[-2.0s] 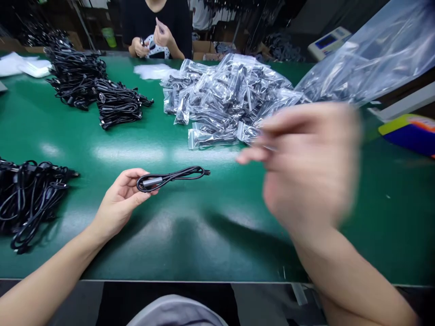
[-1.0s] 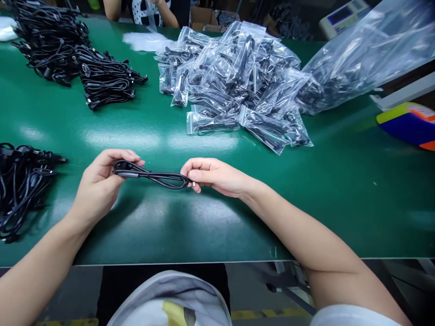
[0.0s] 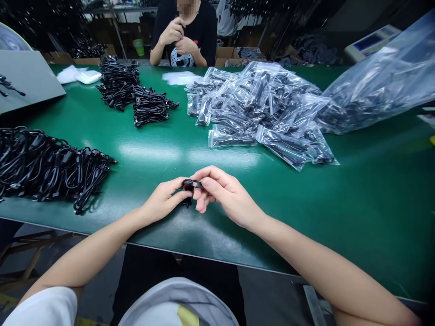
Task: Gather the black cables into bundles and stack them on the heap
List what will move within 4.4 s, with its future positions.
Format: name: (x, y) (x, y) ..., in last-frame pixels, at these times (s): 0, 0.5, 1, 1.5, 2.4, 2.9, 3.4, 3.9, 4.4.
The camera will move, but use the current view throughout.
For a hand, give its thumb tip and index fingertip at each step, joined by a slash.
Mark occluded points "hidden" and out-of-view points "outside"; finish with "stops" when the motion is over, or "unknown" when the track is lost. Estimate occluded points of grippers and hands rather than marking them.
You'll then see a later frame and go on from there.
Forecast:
coiled black USB cable: (189, 188) (198, 191) (201, 203) (205, 184) (213, 180) (202, 185) (199, 189) (200, 191) (201, 193)
coiled black USB cable: hidden hidden (119, 178) (169, 157) (154, 182) (152, 174) (159, 173) (164, 169) (166, 171)
left hand: (189, 191)/(191, 191) (142, 191)/(141, 182) (122, 181)/(122, 181) (171, 157)/(181, 154) (185, 179)/(177, 177) (183, 178)/(180, 174) (187, 185)/(183, 179) (190, 185)/(184, 180) (192, 184)/(185, 183)
right hand: (198, 177)/(191, 181) (196, 183)/(193, 187) (189, 188)/(188, 194) (201, 183)/(195, 185) (210, 180)/(207, 185) (202, 185)/(196, 186) (200, 192)/(193, 188) (202, 195)/(195, 186) (202, 196)/(196, 195)

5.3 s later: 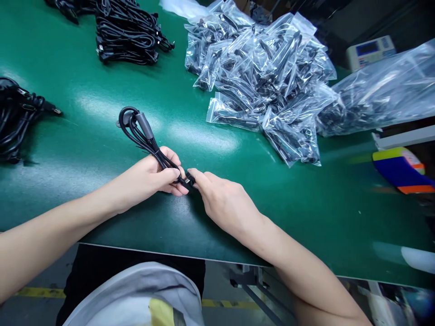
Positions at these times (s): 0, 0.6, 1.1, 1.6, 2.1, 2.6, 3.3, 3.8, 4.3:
coiled black USB cable: (191, 180) (225, 166) (176, 158) (184, 167) (184, 168) (189, 169) (224, 173) (209, 181) (211, 181)
coiled black USB cable: (151, 145) (171, 159) (153, 131) (167, 142) (148, 127) (152, 129) (196, 172) (189, 165) (191, 167)
left hand: (185, 174)/(179, 167) (191, 168)/(192, 169) (184, 147)/(178, 144) (195, 162)/(189, 157) (174, 126)/(174, 137) (184, 146)/(182, 142) (204, 198)/(195, 209) (193, 165)/(179, 162) (193, 164)/(187, 163)
right hand: (202, 186)/(189, 178) (218, 173)/(220, 184) (187, 174)/(178, 184) (183, 185)/(176, 190) (185, 186)/(183, 182) (185, 185)/(190, 184) (193, 177)/(176, 169) (186, 174)/(186, 183) (189, 171)/(191, 185)

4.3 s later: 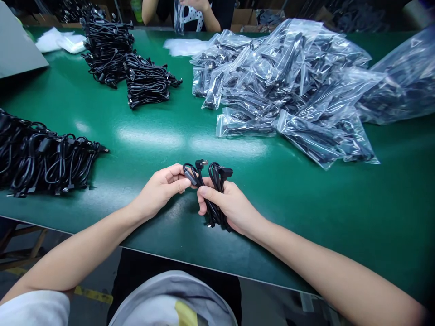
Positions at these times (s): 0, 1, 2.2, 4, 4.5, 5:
coiled black USB cable: (217, 194) (215, 193) (248, 176) (223, 176) (220, 175) (224, 187)
coiled black USB cable: (198, 183) (199, 194) (229, 167) (215, 180) (214, 180) (213, 183)
coiled black USB cable: hidden hidden hidden outside outside (91, 155)
left hand: (198, 180)/(195, 179) (189, 170)/(192, 159) (204, 198)/(197, 194) (9, 145)/outside outside (90, 149)/(116, 156)
right hand: (195, 186)/(200, 198) (194, 191)/(198, 188) (231, 173)/(224, 164) (203, 179)/(204, 173) (196, 180)/(200, 178) (199, 177)/(198, 176)

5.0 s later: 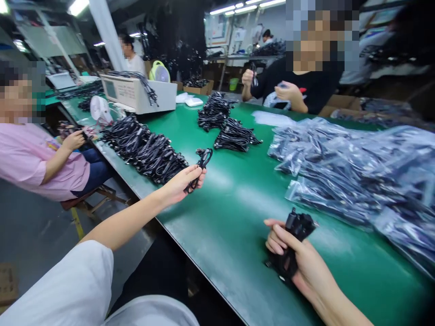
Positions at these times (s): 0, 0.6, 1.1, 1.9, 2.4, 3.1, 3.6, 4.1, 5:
coiled black USB cable: (294, 244) (290, 246) (286, 244) (286, 248) (298, 245) (311, 242) (322, 242) (331, 252) (308, 245)
coiled black USB cable: (198, 169) (261, 224) (258, 226) (260, 230) (276, 233) (284, 232) (294, 229) (297, 233) hidden
coiled black USB cable: hidden (196, 170) (196, 170) (196, 170) (196, 170) (196, 170) (196, 170) (196, 170) (253, 213)
left hand: (204, 167)/(207, 175) (261, 207)/(256, 203) (259, 211)/(252, 199) (262, 209)/(252, 203) (262, 236)/(257, 222) (263, 264)/(255, 240) (267, 240)/(258, 229) (266, 245)/(258, 236) (261, 210)/(255, 196)
right hand: (270, 222)/(264, 221) (265, 228)/(259, 228) (263, 229)/(259, 230) (264, 233)/(258, 233) (278, 226)/(271, 225) (276, 223)/(280, 226) (286, 223)/(292, 226) (281, 229)/(293, 234) (280, 228)/(280, 232)

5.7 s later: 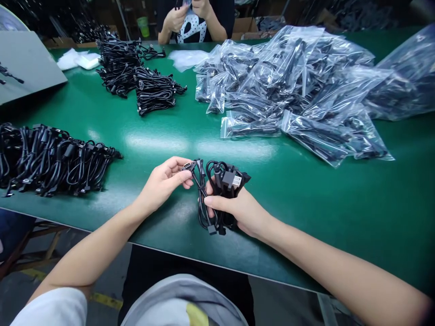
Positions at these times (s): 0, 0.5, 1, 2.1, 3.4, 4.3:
coiled black USB cable: (228, 192) (233, 186) (241, 175) (240, 177) (227, 189) (227, 187)
coiled black USB cable: (202, 194) (208, 183) (212, 172) (211, 173) (206, 187) hidden
left hand: (195, 170)/(193, 166) (199, 175)/(192, 168) (212, 211)/(206, 197) (208, 203)/(206, 197) (204, 189)/(195, 179) (126, 174)/(125, 165)
right hand: (201, 200)/(209, 195) (206, 192)/(214, 185) (210, 185)/(218, 183) (206, 191)/(219, 190) (203, 197)/(206, 189) (201, 188)/(202, 181)

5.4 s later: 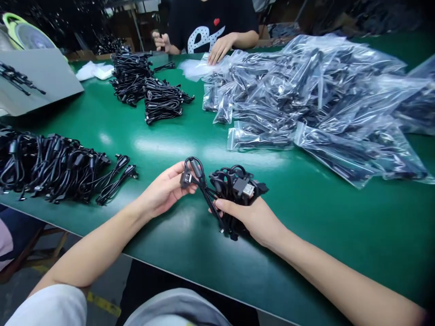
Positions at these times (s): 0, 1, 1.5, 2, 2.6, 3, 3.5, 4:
coiled black USB cable: (237, 197) (236, 198) (237, 198) (242, 194) (242, 194) (244, 188) (242, 190) (221, 202)
coiled black USB cable: (205, 191) (202, 198) (202, 196) (207, 187) (208, 184) (210, 179) (208, 175) (186, 188)
left hand: (194, 174)/(195, 171) (190, 178)/(187, 169) (187, 172)/(186, 159) (187, 180)/(190, 158) (192, 182)/(189, 158) (226, 227)/(211, 218) (221, 222)/(203, 215) (186, 164)/(193, 168)
right hand: (213, 199)/(220, 204) (215, 204)/(225, 213) (215, 202)/(219, 206) (217, 196)/(221, 203) (218, 194)/(221, 197) (219, 193)/(219, 192) (217, 194)/(216, 192) (202, 210)/(202, 200)

